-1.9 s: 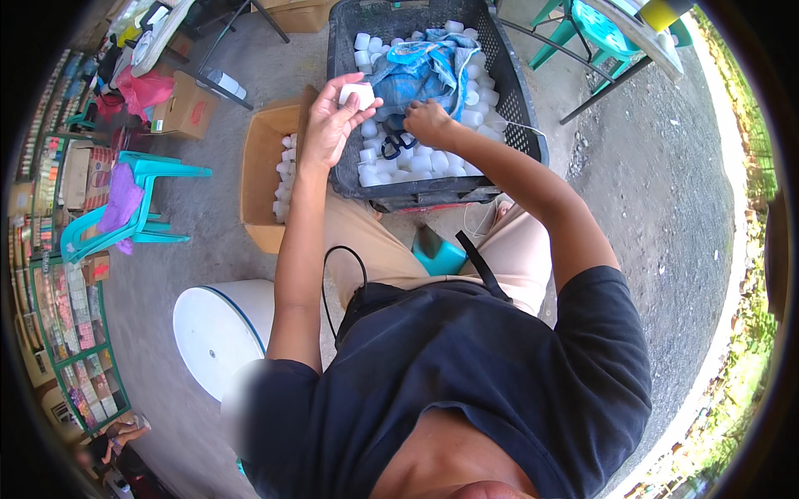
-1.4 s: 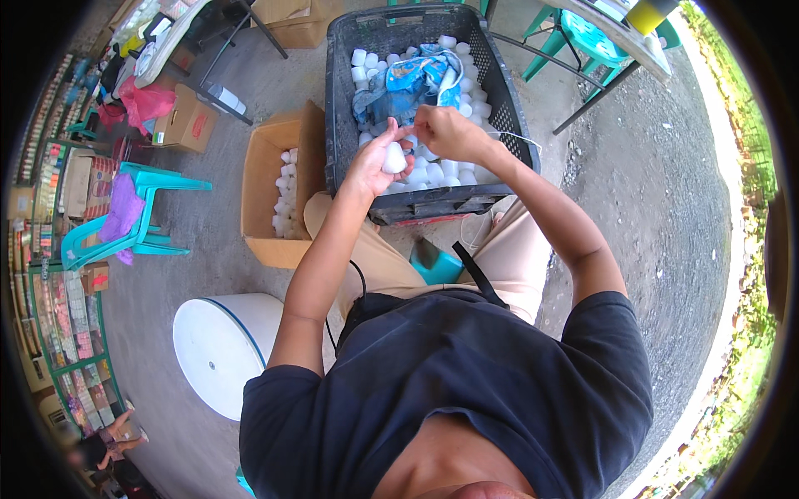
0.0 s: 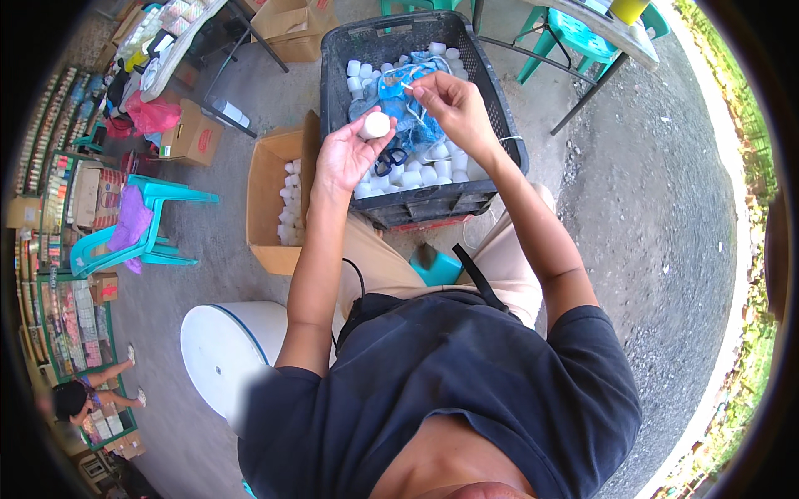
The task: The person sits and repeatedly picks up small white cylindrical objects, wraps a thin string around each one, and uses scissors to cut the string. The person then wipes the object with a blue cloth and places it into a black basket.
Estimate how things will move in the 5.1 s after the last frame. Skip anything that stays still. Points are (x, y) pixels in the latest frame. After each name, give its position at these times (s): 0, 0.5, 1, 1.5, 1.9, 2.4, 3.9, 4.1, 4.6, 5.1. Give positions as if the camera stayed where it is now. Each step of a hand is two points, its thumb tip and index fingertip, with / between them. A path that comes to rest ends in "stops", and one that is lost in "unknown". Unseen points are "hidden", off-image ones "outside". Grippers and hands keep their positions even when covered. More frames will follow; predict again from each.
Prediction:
small white candle: (376, 125) (377, 120) (371, 124) (371, 123) (378, 156) (367, 141) (382, 127) (384, 143) (402, 157) (400, 162)
thin white string: (419, 91) (421, 118) (410, 123) (411, 127) (414, 120) (409, 147) (489, 151) (489, 148) (505, 140) (499, 143)
left hand: (356, 115)/(378, 111) (354, 111)/(372, 104) (365, 119)/(367, 105) (359, 119)/(357, 113) (374, 126)/(384, 124) (341, 120)/(354, 117) (371, 123)/(377, 120) (378, 123)/(382, 124) (404, 137)/(405, 136) (401, 136)/(411, 144)
right hand: (416, 88)/(412, 89) (406, 122)/(407, 116) (403, 130)/(407, 122) (405, 129)/(410, 124) (412, 121)/(419, 119) (409, 145)/(419, 146) (396, 146)/(405, 135) (394, 150)/(393, 132) (416, 138)/(418, 133) (419, 143)/(422, 141)

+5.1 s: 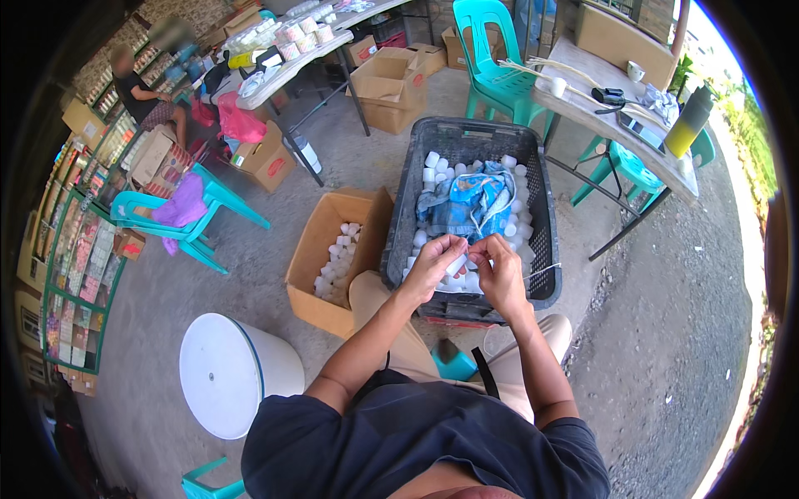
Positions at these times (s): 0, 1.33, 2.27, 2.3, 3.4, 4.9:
small white candle: (456, 264) hidden (468, 272) (469, 274) (459, 252) (482, 281)
thin white string: (542, 269) (544, 274) (472, 293) (472, 295) (541, 270) (547, 278)
left hand: (463, 243)/(469, 252) (479, 247)/(475, 247) (467, 244)/(476, 241) (468, 246)/(478, 241) (482, 244)/(474, 243) (485, 245)/(493, 253)
right hand: (477, 254)/(480, 253) (485, 251)/(487, 253) (479, 256)/(482, 254) (480, 256)/(483, 253) (488, 246)/(490, 253) (496, 257)/(500, 264)

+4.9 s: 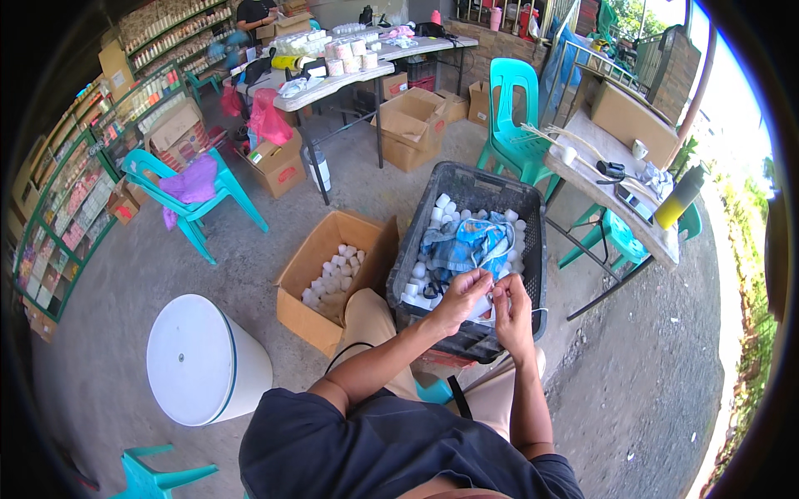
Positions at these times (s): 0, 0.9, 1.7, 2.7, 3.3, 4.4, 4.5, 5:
small white candle: (479, 307) hidden (435, 281) (427, 269) (454, 247) (423, 259) (435, 261) (455, 261)
blue-handled scissors: hidden hidden hidden hidden (450, 288) (448, 278) (466, 247) (536, 247)
thin white string: (537, 311) (530, 311) (486, 320) (480, 320) (497, 304) (451, 296) (459, 305) (464, 304)
left hand: (487, 276)/(492, 284) (485, 290)/(479, 287) (435, 255)/(439, 262) (417, 250)/(432, 258) (458, 244)/(467, 240) (430, 265)/(431, 253) (440, 264)/(441, 256) (460, 266)/(460, 259)
right hand: (496, 287)/(498, 294) (490, 292)/(483, 299) (524, 446)/(515, 445) (501, 455)/(497, 451) (578, 361)/(577, 358) (442, 278)/(440, 276) (469, 267)/(463, 240) (495, 256)/(518, 232)

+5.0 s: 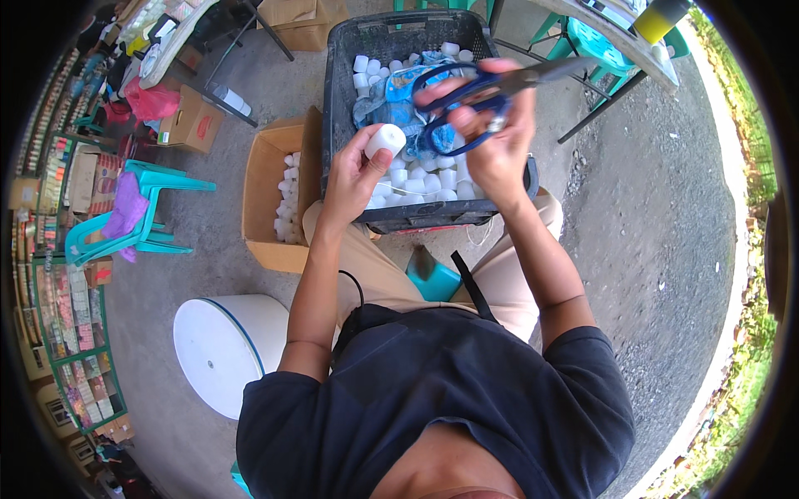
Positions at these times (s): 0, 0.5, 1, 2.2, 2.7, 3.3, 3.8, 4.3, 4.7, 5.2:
small white candle: (385, 142) (378, 143) (333, 125) hidden hidden hidden hidden hidden hidden hidden
small white candle: hidden hidden hidden hidden hidden (407, 117) (398, 110) (387, 100) (381, 98) (396, 91)
blue-handled scissors: (487, 95) (466, 106) (424, 159) (382, 186) stops
blue patterned cloth: (407, 102) (407, 102) (407, 102) (405, 114) (404, 73) (449, 100) (422, 101) (413, 103) (425, 105) (408, 106)
thin white string: (418, 193) (415, 192) (381, 168) (336, 183) hidden hidden (509, 145) stops
left hand: (392, 148)/(392, 134) (380, 153)/(386, 133) (327, 125)/(345, 108) (261, 163)/(275, 158) (388, 162)/(387, 155) (404, 119)/(405, 123) (406, 94)/(409, 93) (373, 89)/(393, 87) (369, 84)/(388, 98) (373, 92)/(403, 92)
right hand: (427, 124)/(452, 76) (423, 137)/(447, 79) (415, 159)/(405, 147) (422, 95)/(415, 84) (461, 41)/(458, 24) (472, 79)/(461, 71) (420, 83)/(412, 81) (402, 95)/(399, 83) (424, 80)/(417, 74) (399, 104)/(393, 87)

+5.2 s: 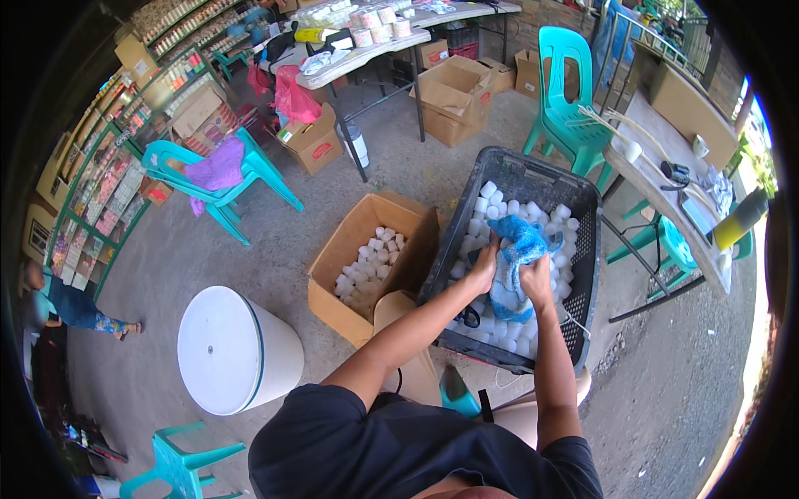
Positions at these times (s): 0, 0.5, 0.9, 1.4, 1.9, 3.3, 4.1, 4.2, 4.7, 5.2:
small white candle: (512, 240) (525, 240) (523, 237) (507, 233) (518, 238) (523, 238) (498, 220) (509, 233) (513, 260) (510, 272)
blue patterned cloth: (517, 259) (526, 268) (530, 276) (522, 283) (537, 307) stops
thin white string: (574, 322) (574, 322) (574, 322) (574, 322) hidden hidden (501, 310) (509, 308) (514, 320) (555, 278)
left hand: (491, 228)/(512, 238) (518, 233)/(518, 239) (524, 248)/(519, 225) (519, 247)/(511, 221) (515, 238)/(526, 224) (519, 240)/(526, 225) (488, 221)/(505, 208) (499, 235)/(514, 214) (501, 270)/(521, 237) (497, 282)/(517, 248)
right hand: (510, 253)/(512, 236) (535, 246)/(535, 232) (534, 242)/(531, 236) (522, 274)/(529, 262) (533, 245)/(527, 230) (535, 245)/(533, 236) (526, 260)/(526, 254) (540, 258)/(540, 253) (546, 277)/(548, 277) (539, 279)/(542, 270)

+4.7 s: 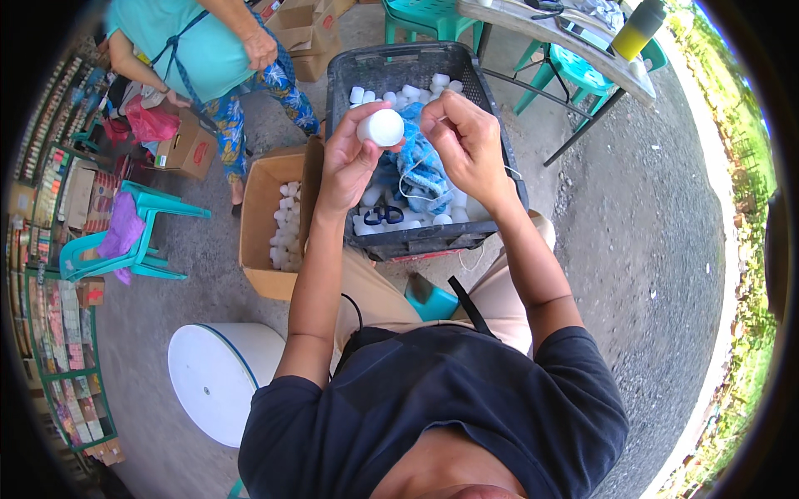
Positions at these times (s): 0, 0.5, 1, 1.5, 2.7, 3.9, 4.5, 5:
small white candle: (382, 128) (384, 140) (403, 156) (415, 167) (425, 178) (388, 156) (401, 169) (393, 158)
thin white string: (418, 187) (439, 124) (419, 203) (422, 211) (426, 212) (432, 145) (441, 149) (432, 170)
left hand: (371, 143)/(383, 105) (371, 155)/(382, 116) (391, 169)/(398, 132) (396, 160)/(415, 150) (416, 142)/(418, 162) (393, 131)/(398, 137) (401, 128)/(406, 142) (376, 120)/(386, 137)
right hand: (425, 127)/(427, 126) (418, 132)/(417, 123) (435, 139)/(431, 140) (432, 151)/(433, 151) (442, 156)/(444, 157) (431, 142)/(446, 120) (431, 153)/(434, 148) (430, 174)/(436, 170)

